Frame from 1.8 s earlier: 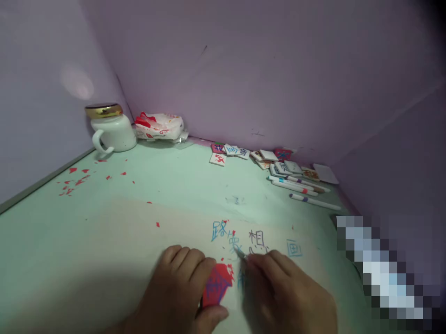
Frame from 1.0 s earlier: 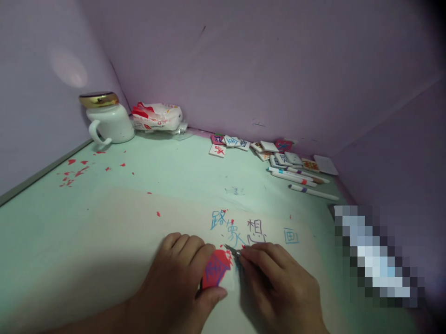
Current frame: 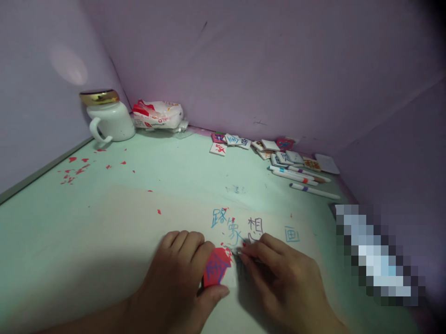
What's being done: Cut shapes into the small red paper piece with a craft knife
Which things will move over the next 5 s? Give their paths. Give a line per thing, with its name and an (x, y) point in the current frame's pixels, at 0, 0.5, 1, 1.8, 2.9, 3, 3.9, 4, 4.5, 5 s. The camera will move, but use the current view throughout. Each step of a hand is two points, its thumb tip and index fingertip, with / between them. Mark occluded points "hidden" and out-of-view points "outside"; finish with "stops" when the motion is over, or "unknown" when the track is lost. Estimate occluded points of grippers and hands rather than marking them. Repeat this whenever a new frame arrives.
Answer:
left hand: (215, 279)/(213, 262) (215, 279)/(214, 259) (215, 279)/(214, 262) (215, 278)/(215, 260) (216, 278)/(224, 265) stops

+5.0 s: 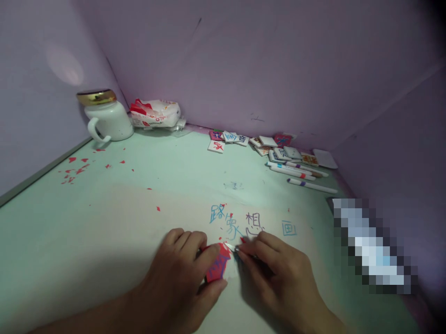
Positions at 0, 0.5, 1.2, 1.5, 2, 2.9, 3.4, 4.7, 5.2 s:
silver craft knife: (249, 255) (248, 252) (249, 255) (250, 252) (250, 254) (244, 262) (251, 255) (247, 254) (242, 253)
right hand: (245, 253)/(238, 255) (245, 248)/(238, 248) (244, 252)/(239, 258) (245, 250)/(238, 250) (245, 251)/(239, 253) (248, 260)/(246, 273) (250, 256)/(242, 257) (243, 252)/(237, 254) (244, 254)/(237, 257)

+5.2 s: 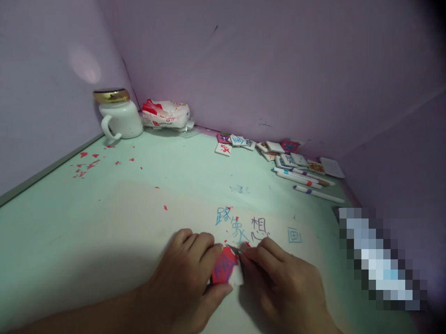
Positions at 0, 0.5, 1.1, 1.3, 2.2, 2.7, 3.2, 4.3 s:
red and white square piece with purple character: (226, 266) (227, 267) (226, 266) (225, 266) (226, 267) (226, 267) (228, 256) (226, 270)
silver craft knife: (249, 257) (251, 259) (252, 260) (251, 261) (258, 266) (260, 262) (257, 259) (263, 265)
left hand: (222, 278)/(227, 262) (222, 278)/(225, 263) (218, 276)/(223, 266) (218, 277)/(224, 265) (219, 276)/(224, 261) (220, 274)/(228, 261) (224, 269)/(224, 257) (201, 233)/(195, 253)
right hand: (251, 258)/(243, 261) (251, 258)/(244, 261) (249, 258)/(243, 264) (252, 257)/(245, 265) (253, 265)/(247, 273) (253, 252)/(254, 249) (239, 265)/(237, 270) (243, 262)/(237, 269)

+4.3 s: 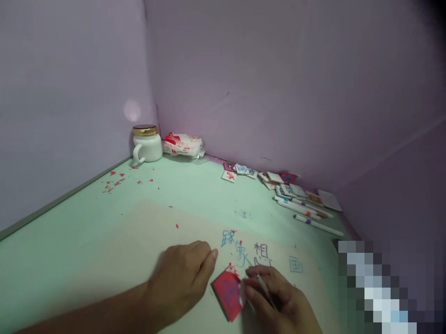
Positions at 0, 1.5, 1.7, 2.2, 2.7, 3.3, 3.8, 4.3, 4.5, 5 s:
red and white square piece with purple character: (230, 293) (228, 284) (229, 286) (228, 285) (229, 285) (228, 284) stops
silver craft knife: (266, 290) (290, 288) (315, 300) (303, 292) (289, 292) (294, 291) (296, 301) (291, 299) (289, 299) (287, 294)
left hand: (209, 251)/(203, 271) (212, 300)/(236, 274) (212, 299)/(234, 274) (218, 297)/(236, 272) (219, 288)/(236, 268) (221, 289)/(232, 264) (217, 289)/(230, 265) (224, 293)/(229, 263) (222, 297)/(228, 265) (220, 295)/(227, 263)
right hand: (246, 284)/(241, 293) (286, 273)/(289, 274) (313, 283)/(299, 270) (276, 271)/(266, 280) (262, 274)/(256, 278) (270, 273)/(262, 277) (268, 278)/(260, 284) (264, 277)/(262, 285) (266, 280)/(262, 283) (265, 276)/(260, 278)

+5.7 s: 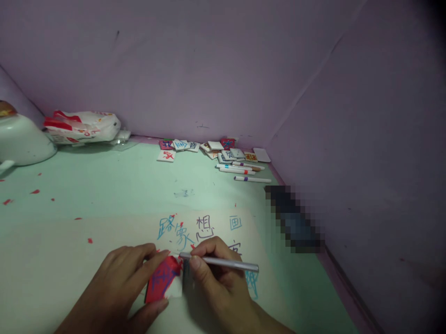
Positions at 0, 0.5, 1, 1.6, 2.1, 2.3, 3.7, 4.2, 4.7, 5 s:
red and white square piece with purple character: (164, 279) (161, 283) (160, 285) (161, 284) (161, 283) (161, 284) (162, 282) (161, 284) stops
silver craft knife: (217, 262) (219, 264) (204, 272) (219, 266) (210, 266) (208, 268) (214, 274) (204, 264) (192, 265) (194, 262)
left hand: (161, 291)/(166, 257) (156, 300)/(167, 261) (158, 301)/(166, 266) (160, 300)/(164, 268) (162, 301)/(163, 272) (163, 298)/(163, 272) (160, 298)/(159, 272) (156, 303)/(158, 272) (152, 308)/(159, 283) (155, 307)/(159, 284)
right hand: (192, 257)/(191, 263) (204, 253)/(197, 269) (188, 268)/(187, 258) (193, 262)/(187, 268) (187, 262)/(178, 267) (185, 266)/(177, 271) (203, 265)/(195, 258) (200, 265)/(196, 258) (195, 269)/(190, 264) (198, 263)/(197, 264)

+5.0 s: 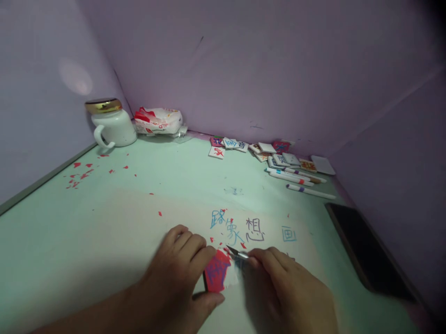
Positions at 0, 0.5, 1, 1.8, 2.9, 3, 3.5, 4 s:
silver craft knife: (249, 259) (247, 264) (247, 263) (250, 273) (251, 272) (250, 269) (249, 268) (254, 276)
right hand: (256, 261)/(249, 262) (248, 262)/(244, 266) (246, 260)/(243, 266) (250, 270)/(253, 285) (251, 270)/(249, 281) (248, 265)/(247, 278) (247, 264)/(249, 277) (248, 271)/(251, 286)

